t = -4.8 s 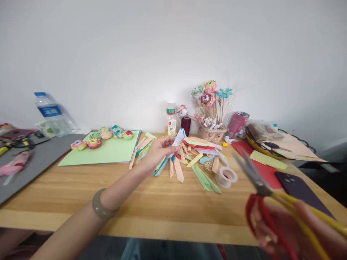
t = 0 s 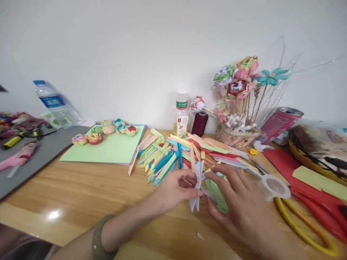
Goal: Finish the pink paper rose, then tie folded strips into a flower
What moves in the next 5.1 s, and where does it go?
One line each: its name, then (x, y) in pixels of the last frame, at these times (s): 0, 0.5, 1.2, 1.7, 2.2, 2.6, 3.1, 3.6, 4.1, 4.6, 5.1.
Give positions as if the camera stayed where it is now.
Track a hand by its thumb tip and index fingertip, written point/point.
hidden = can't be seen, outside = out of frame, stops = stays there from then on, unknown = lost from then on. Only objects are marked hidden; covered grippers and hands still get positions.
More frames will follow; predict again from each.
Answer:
white and blue folded paper flower: (198, 186) (198, 188) (198, 190) (198, 191) (197, 192) (198, 191) (201, 193) (199, 189) (199, 190) (201, 190) (201, 197)
left hand: (206, 197)/(200, 185) (206, 200)/(201, 188) (204, 200)/(205, 192) (207, 200)/(203, 189) (204, 203)/(205, 192) (204, 207)/(197, 157) (210, 220)/(210, 166) (197, 191)/(201, 181) (193, 189)/(197, 188) (196, 191)/(196, 190) (192, 191)/(196, 197)
right hand: (209, 194)/(204, 177) (207, 192)/(202, 185) (207, 192)/(203, 197) (210, 193)/(205, 195) (209, 194)/(202, 195) (214, 194)/(202, 193) (216, 191)/(207, 189) (209, 191)/(202, 187) (206, 192)/(202, 192) (209, 193)/(205, 195) (209, 194)/(205, 202)

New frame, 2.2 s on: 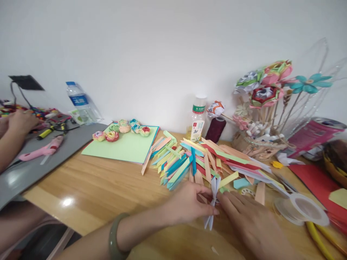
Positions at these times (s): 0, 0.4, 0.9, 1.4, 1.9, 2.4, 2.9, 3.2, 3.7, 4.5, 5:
white and blue folded paper flower: (213, 202) (215, 201) (219, 204) (215, 200) (215, 201) (218, 201) (218, 209) (216, 198) (216, 195) (214, 196) (217, 199)
left hand: (221, 216)/(221, 203) (222, 220)/(215, 165) (230, 237)/(230, 177) (214, 202)/(219, 191) (209, 198)/(213, 198) (213, 201)/(212, 200) (208, 201)/(212, 207) (214, 197)/(213, 194) (214, 193)/(210, 184) (211, 194)/(216, 194) (212, 196)/(215, 199)
right hand: (228, 206)/(218, 206) (233, 207)/(219, 204) (237, 205)/(225, 201) (228, 204)/(218, 197) (224, 204)/(218, 203) (228, 205)/(222, 207) (228, 207)/(221, 215) (225, 203)/(218, 199) (224, 203)/(215, 192) (228, 203)/(216, 195) (228, 204)/(217, 196)

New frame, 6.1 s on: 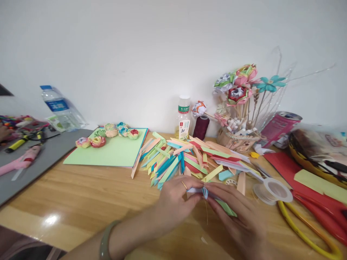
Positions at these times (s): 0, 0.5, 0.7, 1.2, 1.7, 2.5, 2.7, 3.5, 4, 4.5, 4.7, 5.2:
white and blue folded paper flower: (205, 192) (206, 195) (207, 195) (206, 195) (205, 195) (209, 192) (209, 195) (208, 208) (207, 209) (204, 212) stops
left hand: (200, 193)/(205, 187) (202, 194)/(209, 191) (203, 195)/(210, 191) (201, 194)/(205, 194) (200, 195)/(207, 196) (201, 196)/(209, 199) (201, 198)/(207, 201) (206, 198)/(204, 197) (209, 202)/(199, 198) (207, 204)/(197, 198) (208, 205)/(199, 198) (208, 211)/(206, 201)
right hand: (211, 198)/(205, 189) (214, 199)/(208, 195) (215, 200)/(209, 195) (213, 198)/(209, 197) (213, 198)/(208, 197) (221, 206)/(216, 213) (222, 206)/(217, 213) (208, 193)/(208, 200) (204, 193)/(208, 202) (203, 207)/(202, 211) (203, 207)/(201, 210) (204, 201)/(204, 205)

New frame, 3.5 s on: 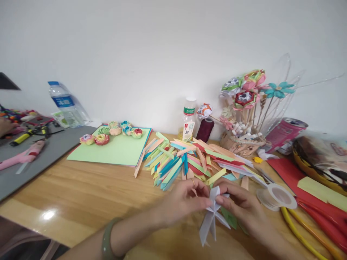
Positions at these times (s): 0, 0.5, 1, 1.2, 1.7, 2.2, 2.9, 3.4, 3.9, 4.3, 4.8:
white and blue folded paper flower: (213, 211) (212, 212) (208, 215) (209, 215) (210, 216) (209, 211) (208, 206) (206, 202) (205, 198) (207, 198) (207, 190)
left hand: (212, 201)/(209, 200) (215, 205)/(203, 200) (212, 207)/(202, 201) (213, 208)/(203, 201) (214, 214)/(210, 204) (211, 207)/(207, 196) (211, 201)/(203, 191) (202, 196)/(199, 194) (201, 197)/(202, 195) (203, 198)/(203, 202) (204, 193)/(205, 192)
right hand: (213, 196)/(212, 203) (209, 196)/(212, 205) (208, 209)/(206, 214) (208, 210)/(205, 213) (209, 204)/(208, 208) (208, 198)/(208, 201) (206, 193)/(209, 195) (209, 196)/(210, 198) (213, 199)/(212, 202) (215, 199)/(214, 205) (218, 194)/(214, 190)

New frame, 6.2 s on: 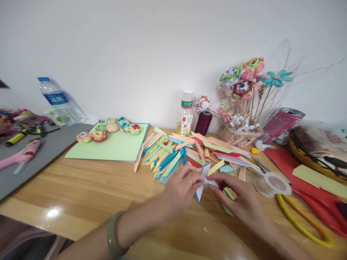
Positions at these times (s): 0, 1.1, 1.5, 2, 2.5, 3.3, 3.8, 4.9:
white and blue folded paper flower: (204, 181) (206, 184) (205, 183) (211, 189) (206, 184) (207, 184) (207, 185) (206, 199)
left hand: (201, 181)/(205, 184) (197, 186)/(205, 189) (198, 182)/(202, 183) (208, 185)/(201, 181) (206, 186)/(203, 181) (203, 186)/(206, 184) (203, 185)/(207, 184) (210, 193)/(205, 185)
right hand: (211, 185)/(208, 181) (213, 188)/(210, 185) (213, 186)/(212, 184) (214, 179)/(207, 173) (212, 185)/(208, 178) (212, 187)/(209, 186) (210, 187)/(211, 188) (206, 191)/(209, 193)

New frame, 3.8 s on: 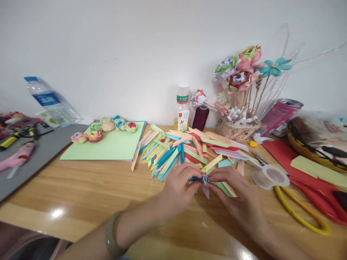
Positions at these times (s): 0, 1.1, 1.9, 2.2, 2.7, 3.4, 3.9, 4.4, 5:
white and blue folded paper flower: (204, 181) (204, 195) (204, 193) (203, 194) (203, 190) (203, 188) (204, 184) (205, 184) (199, 179)
left hand: (201, 181)/(205, 180) (208, 189)/(203, 181) (207, 190)/(202, 181) (205, 192)/(200, 182) (203, 185)/(197, 181) (197, 183)/(200, 185) (202, 178)/(203, 167) (207, 185)/(207, 176) (201, 175)/(197, 174)
right hand: (208, 183)/(209, 183) (204, 187)/(208, 188) (204, 186)/(206, 184) (200, 187)/(205, 184) (200, 187)/(204, 185) (209, 188)/(206, 191) (209, 182)/(209, 186) (208, 177)/(207, 177) (207, 178)/(201, 173)

